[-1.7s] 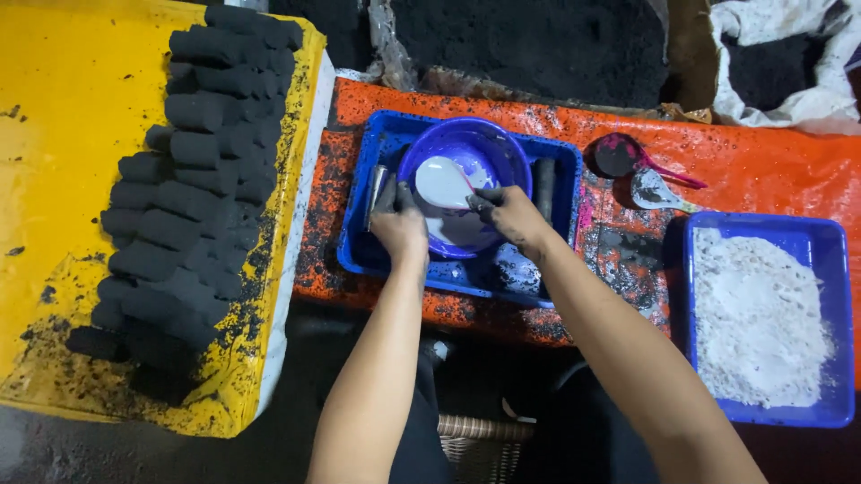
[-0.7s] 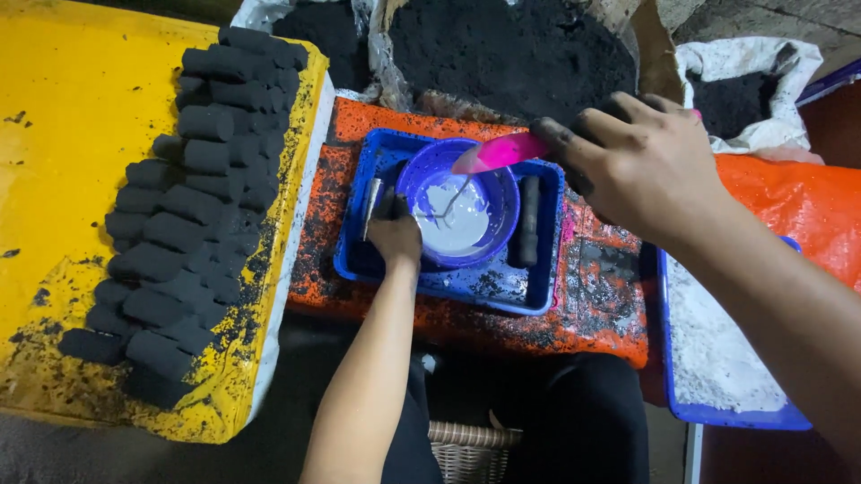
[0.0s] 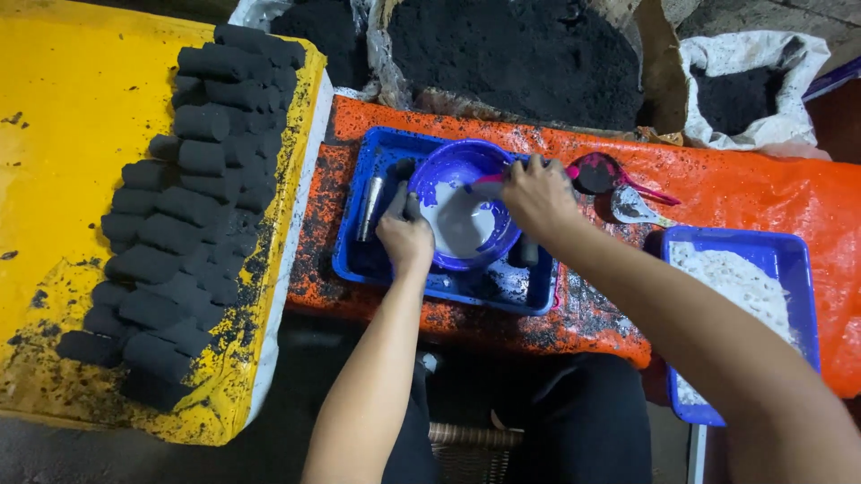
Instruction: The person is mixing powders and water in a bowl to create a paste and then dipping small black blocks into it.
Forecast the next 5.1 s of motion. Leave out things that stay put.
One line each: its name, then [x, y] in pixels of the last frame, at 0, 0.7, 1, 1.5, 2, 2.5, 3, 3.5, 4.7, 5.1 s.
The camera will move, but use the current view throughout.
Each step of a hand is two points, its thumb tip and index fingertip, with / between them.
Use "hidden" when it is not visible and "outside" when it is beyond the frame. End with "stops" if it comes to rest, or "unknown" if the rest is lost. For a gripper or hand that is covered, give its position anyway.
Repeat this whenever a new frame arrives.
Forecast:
pink plastic scoop: [495, 184] [473, 230] [455, 217] [482, 189] [521, 162] [523, 168] [503, 205] [482, 236] [540, 161] [542, 160]
left hand: [410, 198]/[407, 187] [408, 198]/[405, 186] [406, 204]/[405, 196] [409, 212]/[405, 203] [402, 205]/[408, 203] [408, 200]/[404, 197] [408, 205]/[407, 196] [416, 206]/[416, 194] [414, 209]/[421, 205] [415, 200]/[416, 199]
right hand: [522, 198]/[522, 195] [496, 242]/[501, 238] [476, 225]/[477, 223] [497, 203]/[490, 192] [568, 181]/[546, 159] [574, 168]/[561, 171] [530, 212]/[529, 209] [506, 249]/[508, 247] [588, 186]/[567, 162] [603, 176]/[587, 166]

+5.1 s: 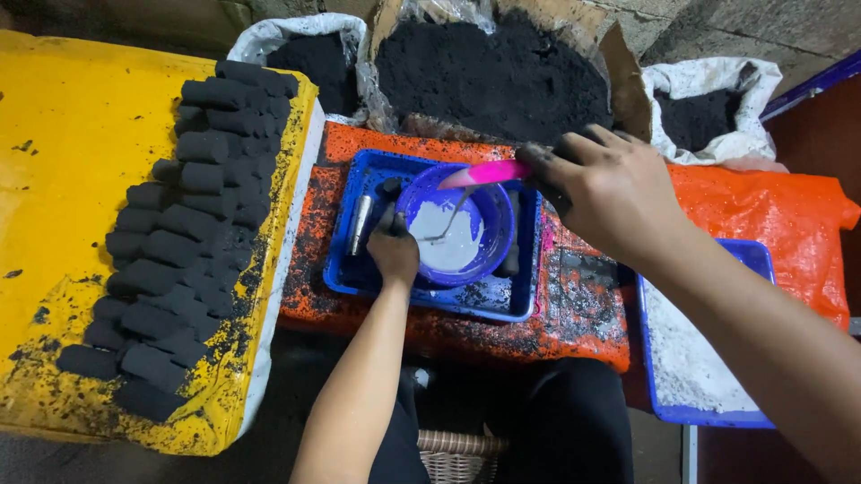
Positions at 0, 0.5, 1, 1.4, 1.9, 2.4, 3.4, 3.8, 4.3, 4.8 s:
pink plastic scoop: [504, 171] [483, 198] [448, 255] [471, 209] [464, 259] [446, 219] [481, 223] [481, 236] [463, 240] [457, 243]
left hand: [399, 213]/[401, 213] [404, 215]/[403, 206] [399, 216]/[398, 206] [417, 225]/[416, 212] [409, 216]/[413, 205] stops
right hand: [557, 184]/[543, 175] [509, 198]/[498, 195] [473, 281]/[463, 270] [499, 227]/[486, 216] [496, 274]/[489, 270] [477, 236]/[469, 232] [506, 259]/[493, 230] [511, 268]/[498, 246] [493, 268]/[480, 254] [487, 270]/[471, 247]

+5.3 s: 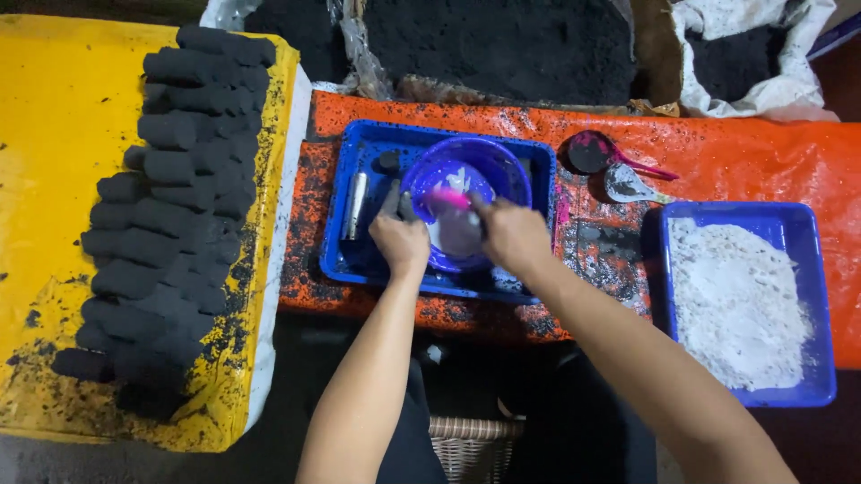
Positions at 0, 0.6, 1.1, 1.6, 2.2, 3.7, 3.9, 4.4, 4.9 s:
pink plastic scoop: [457, 202] [482, 197] [499, 206] [473, 232] [451, 207] [482, 181] [489, 191] [493, 220] [455, 220]
left hand: [406, 200]/[418, 200] [410, 208]/[413, 200] [413, 197]/[411, 184] [405, 201]/[404, 187] [397, 193]/[397, 183] [395, 193]/[395, 184] [403, 195]/[406, 186] stops
right hand: [492, 232]/[472, 204] [516, 237]/[496, 194] [528, 223]/[528, 220] [489, 244]/[498, 243] [465, 209]/[467, 222] [521, 178]/[512, 183] [515, 193]/[513, 194] [526, 227]/[525, 224] [480, 232]/[476, 225]

